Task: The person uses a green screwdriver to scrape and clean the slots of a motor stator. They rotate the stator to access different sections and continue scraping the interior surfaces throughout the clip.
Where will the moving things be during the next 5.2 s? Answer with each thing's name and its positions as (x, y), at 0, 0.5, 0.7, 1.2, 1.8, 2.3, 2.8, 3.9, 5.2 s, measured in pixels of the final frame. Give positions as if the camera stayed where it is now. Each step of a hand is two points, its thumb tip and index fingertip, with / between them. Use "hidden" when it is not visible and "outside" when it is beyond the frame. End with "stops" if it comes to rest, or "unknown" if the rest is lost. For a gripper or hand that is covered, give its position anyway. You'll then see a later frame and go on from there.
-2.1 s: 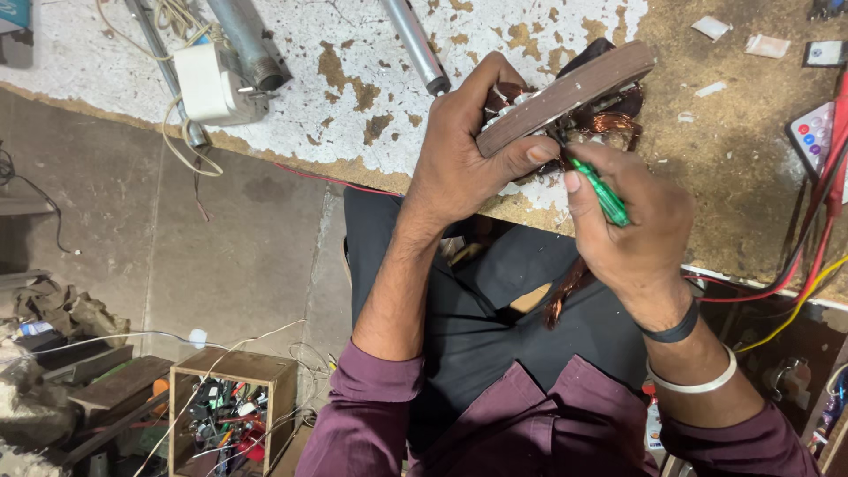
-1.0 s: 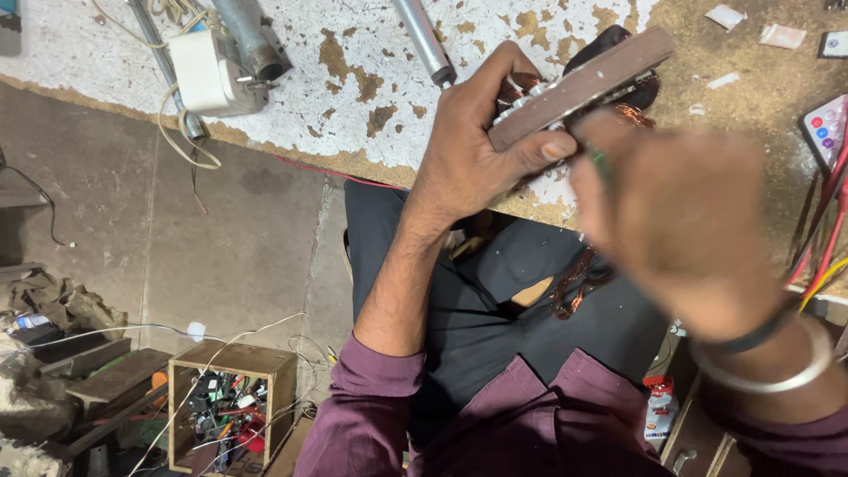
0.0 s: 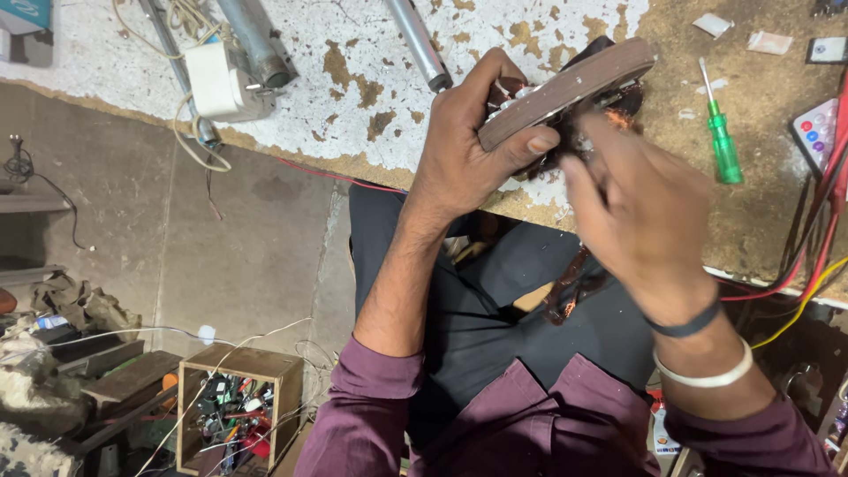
round motor stator: (567, 98) (565, 101) (570, 102) (580, 111) stops
copper wire coil: (575, 274) (605, 298) (596, 257) (584, 248) (632, 243) (631, 139) (603, 298) (602, 290) (591, 274)
left hand: (558, 146)/(520, 103) (563, 150)/(518, 100) (569, 160)/(522, 111) (575, 163)/(538, 109) (563, 151)/(532, 108) (570, 149)/(527, 106) (571, 158)/(525, 109) (574, 164)/(534, 106) (577, 158)/(534, 108)
right hand: (579, 166)/(587, 147) (564, 157)/(578, 159) (555, 145)/(570, 151) (568, 170)/(587, 187) (669, 179)/(670, 142) (570, 165)/(584, 155) (570, 170)/(583, 158) (579, 164)/(589, 154) (573, 170)/(586, 164)

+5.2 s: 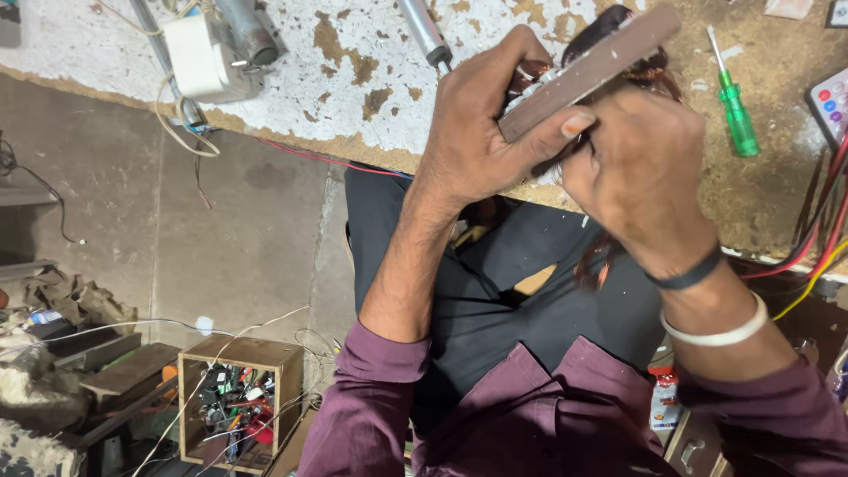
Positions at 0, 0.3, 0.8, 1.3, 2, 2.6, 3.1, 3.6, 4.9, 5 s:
round motor stator: (588, 73) (599, 71) (577, 65) (586, 69) (587, 76) (587, 81) (582, 76) (584, 89) (561, 85) (558, 78)
copper wire coil: (599, 252) (582, 240) (576, 254) (621, 267) (581, 232) (537, 215) (596, 226) (580, 248) (600, 265) (770, 364)
left hand: (591, 126)/(543, 74) (597, 128)/(546, 78) (570, 92)/(534, 71) (581, 114)/(533, 76) (589, 124)/(541, 79) (581, 129)/(537, 87) (574, 105)/(524, 82) (577, 133)/(542, 87) (536, 85)/(520, 82) (514, 66)/(509, 71)
right hand: (582, 142)/(597, 135) (586, 101)/(595, 102) (575, 134)/(601, 125) (608, 126)/(607, 119) (594, 120)/(588, 138) (590, 112)/(583, 137) (582, 146)/(588, 148) (595, 129)/(614, 133) (707, 181)/(742, 186) (748, 175)/(781, 180)

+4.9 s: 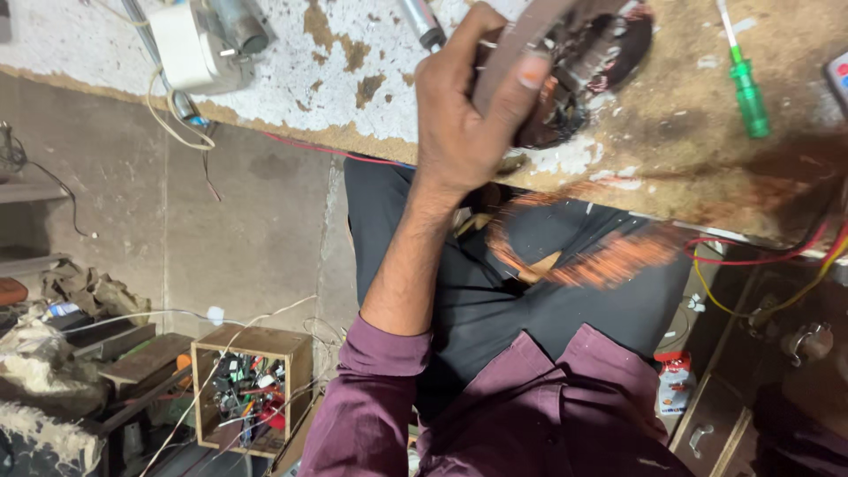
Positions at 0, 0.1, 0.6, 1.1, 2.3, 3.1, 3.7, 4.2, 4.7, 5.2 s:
round motor stator: (563, 64) (560, 56) (551, 26) (555, 38) (583, 52) (565, 21) (588, 39) (633, 20) stops
copper wire coil: (596, 249) (779, 352) outside outside stops
left hand: (536, 64)/(521, 62) (512, 44)/(509, 51) (499, 7)/(493, 35) (506, 20)/(495, 50) (567, 79)/(528, 67) (525, 45)/(517, 30) (561, 95)/(554, 47) (581, 122)/(578, 64) (568, 100)/(577, 55) (587, 107)/(588, 82)
right hand: (717, 162)/(754, 166) (761, 154)/(796, 159) outside outside (571, 163)/(591, 139) (564, 165)/(585, 103) (628, 134)/(634, 88) (667, 93)/(670, 51) (642, 96)/(663, 33) (635, 130)/(710, 7)

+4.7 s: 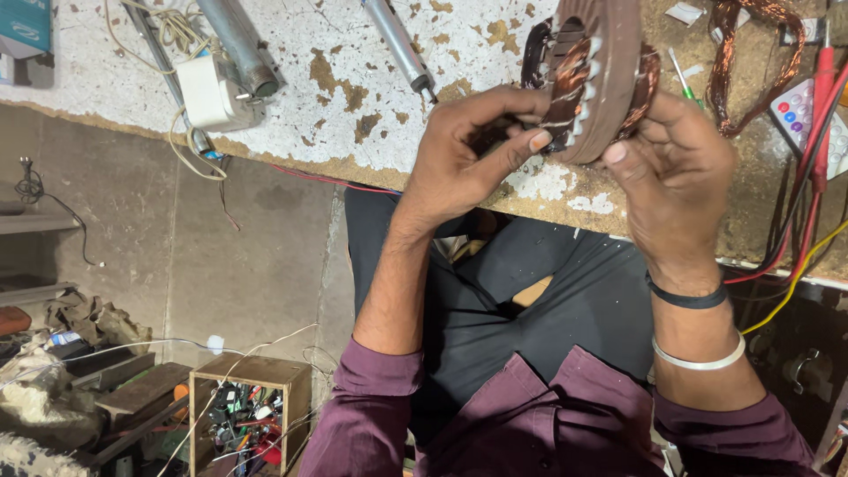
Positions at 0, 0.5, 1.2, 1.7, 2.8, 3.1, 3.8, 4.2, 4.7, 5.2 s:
round motor stator: (595, 77) (590, 81) (643, 88) (615, 109) (556, 97) (572, 115) (565, 91) (556, 99) (556, 89) (558, 153)
green screwdriver: (686, 90) (686, 90) (686, 90) (686, 90) (686, 90) (686, 90) hidden hidden (834, 99) (753, 121)
left hand: (544, 144)/(551, 106) (560, 151)/(560, 130) (601, 200)/(584, 82) (562, 178)/(544, 81) (589, 169)/(518, 113) (581, 192)/(515, 139) (579, 183)/(543, 79) (569, 180)/(543, 90) (555, 161)/(491, 48) (536, 139)/(540, 74)
right hand: (605, 143)/(623, 90) (599, 173)/(660, 69) (717, 136)/(664, 60) (680, 149)/(648, 80) (684, 131)/(689, 82) (684, 118)/(703, 94) (722, 98)/(742, 101) (752, 87)/(741, 86) (819, 98)/(808, 91) (601, 205)/(655, 93)

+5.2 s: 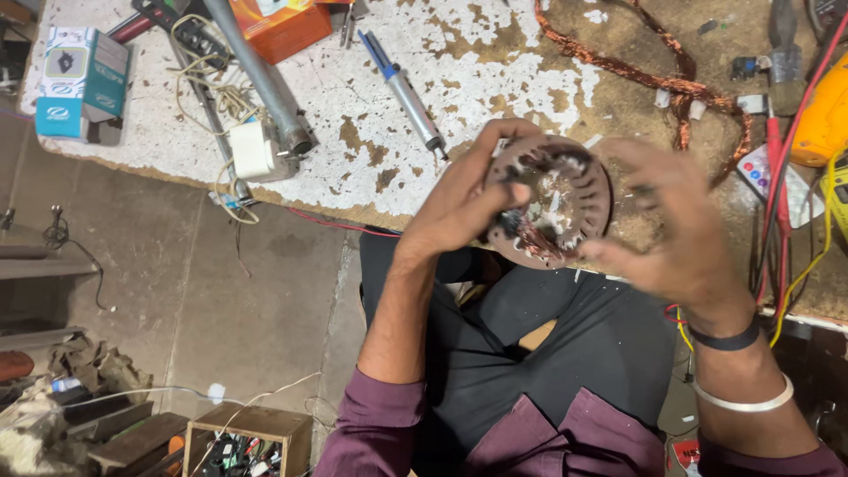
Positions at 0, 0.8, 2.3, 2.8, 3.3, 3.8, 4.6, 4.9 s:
green screwdriver: (693, 181) (628, 201) (679, 196) (693, 157) (676, 159) (660, 155) (632, 165) (667, 170)
left hand: (528, 189)/(530, 139) (551, 186)/(526, 122) (549, 189)/(525, 127) (549, 191)/(526, 130) (551, 190)/(525, 128) (552, 191)/(524, 128) (559, 193)/(526, 130) (567, 250)/(531, 123)
right hand: (586, 244)/(622, 154) (624, 199)/(638, 188) (653, 189)/(671, 174) (668, 164)/(679, 159) (649, 150)/(703, 142) (644, 153)/(697, 145) (610, 161)/(655, 159) (644, 166)/(687, 154)

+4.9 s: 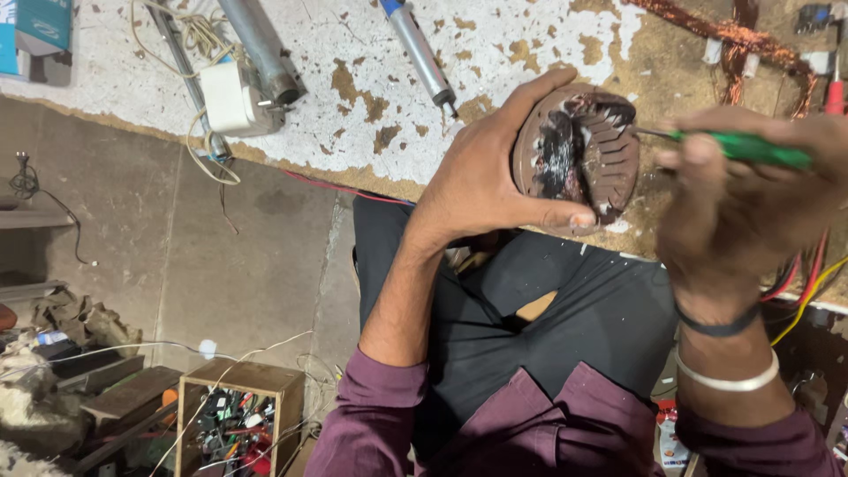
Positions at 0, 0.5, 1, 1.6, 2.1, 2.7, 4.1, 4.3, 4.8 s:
green screwdriver: (726, 143) (725, 143) (698, 119) (722, 142) (692, 110) (712, 140) (650, 173) (645, 122) (657, 167)
left hand: (589, 230)/(560, 74) (595, 227)/(561, 74) (599, 217)/(560, 72) (600, 212)/(560, 68) (595, 201)/(560, 73) (598, 202)/(575, 69) (595, 200)/(560, 73) (595, 201)/(563, 75) (604, 202)/(565, 75)
right hand: (698, 137)/(756, 124) (673, 138)/(705, 132) (676, 133)/(713, 109) (685, 123)/(743, 118) (660, 104)/(716, 87) (693, 141)/(760, 141) (612, 158)/(624, 149) (617, 132)/(640, 113) (625, 151)/(643, 149)

